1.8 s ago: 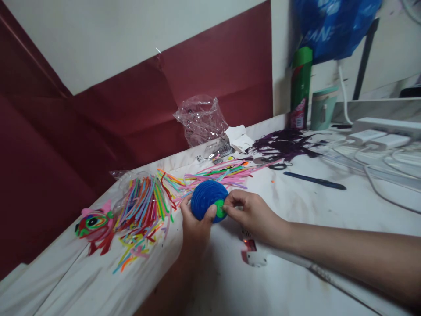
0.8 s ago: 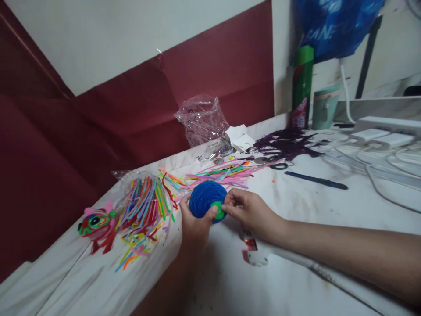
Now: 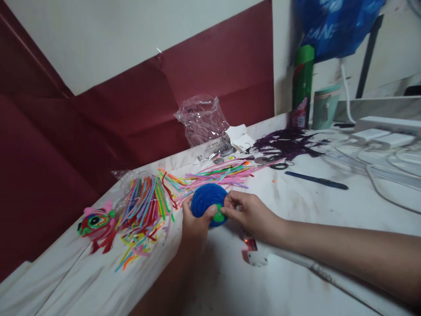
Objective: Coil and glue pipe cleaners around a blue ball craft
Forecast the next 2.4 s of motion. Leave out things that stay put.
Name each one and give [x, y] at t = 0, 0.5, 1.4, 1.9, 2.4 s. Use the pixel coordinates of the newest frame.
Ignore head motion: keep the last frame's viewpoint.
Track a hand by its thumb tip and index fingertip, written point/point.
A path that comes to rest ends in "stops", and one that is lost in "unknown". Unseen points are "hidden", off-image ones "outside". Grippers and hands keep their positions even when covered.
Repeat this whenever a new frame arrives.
left hand: [213, 205]/[195, 196] [213, 203]/[198, 197] [211, 206]/[195, 196] [205, 199]/[200, 194] [208, 202]/[202, 195]
right hand: [224, 210]/[228, 212] [225, 210]/[229, 211] [221, 207]/[227, 209] [224, 203]/[228, 208] [224, 199]/[229, 205]

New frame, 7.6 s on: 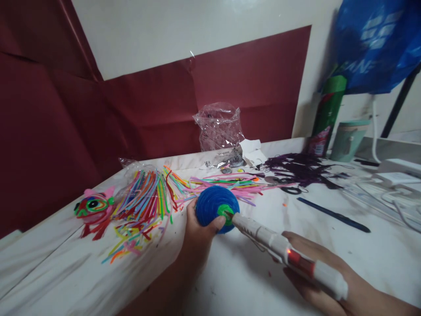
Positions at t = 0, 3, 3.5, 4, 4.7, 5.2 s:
blue pipe cleaner ball with green center: [217, 209] [215, 208] [217, 208] [212, 206] [205, 204] [215, 210]
white hot glue gun: hidden [289, 252] [289, 256] [288, 256] [265, 245] [259, 262]
left hand: [222, 216]/[201, 198] [220, 214]/[199, 198] [222, 215]/[200, 198] [216, 211]/[197, 196] [206, 206]/[192, 196] [218, 215]/[200, 198]

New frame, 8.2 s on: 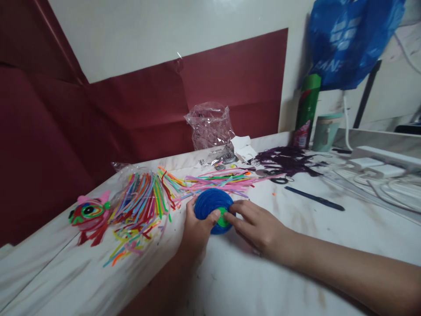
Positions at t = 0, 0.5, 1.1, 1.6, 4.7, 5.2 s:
blue pipe cleaner ball with green center: [214, 211] [215, 211] [220, 213] [222, 214] hidden [197, 204]
left hand: [217, 208]/[199, 196] [217, 209]/[202, 198] [223, 216]/[204, 198] [221, 211]/[208, 199] unknown
right hand: [237, 224]/[221, 219] [235, 223]/[222, 219] [230, 214]/[226, 194] [231, 212]/[225, 195] unknown

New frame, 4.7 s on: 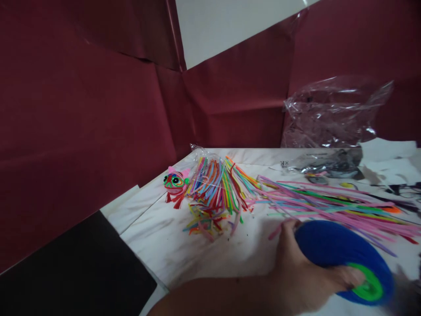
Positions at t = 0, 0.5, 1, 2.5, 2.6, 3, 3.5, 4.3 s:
blue pipe cleaner ball with green center: hidden [296, 219] [302, 229] [311, 229] [314, 231] [324, 241] [315, 235] [340, 254]
white hot glue gun: [376, 310] [376, 310] [376, 310] outside outside outside outside outside

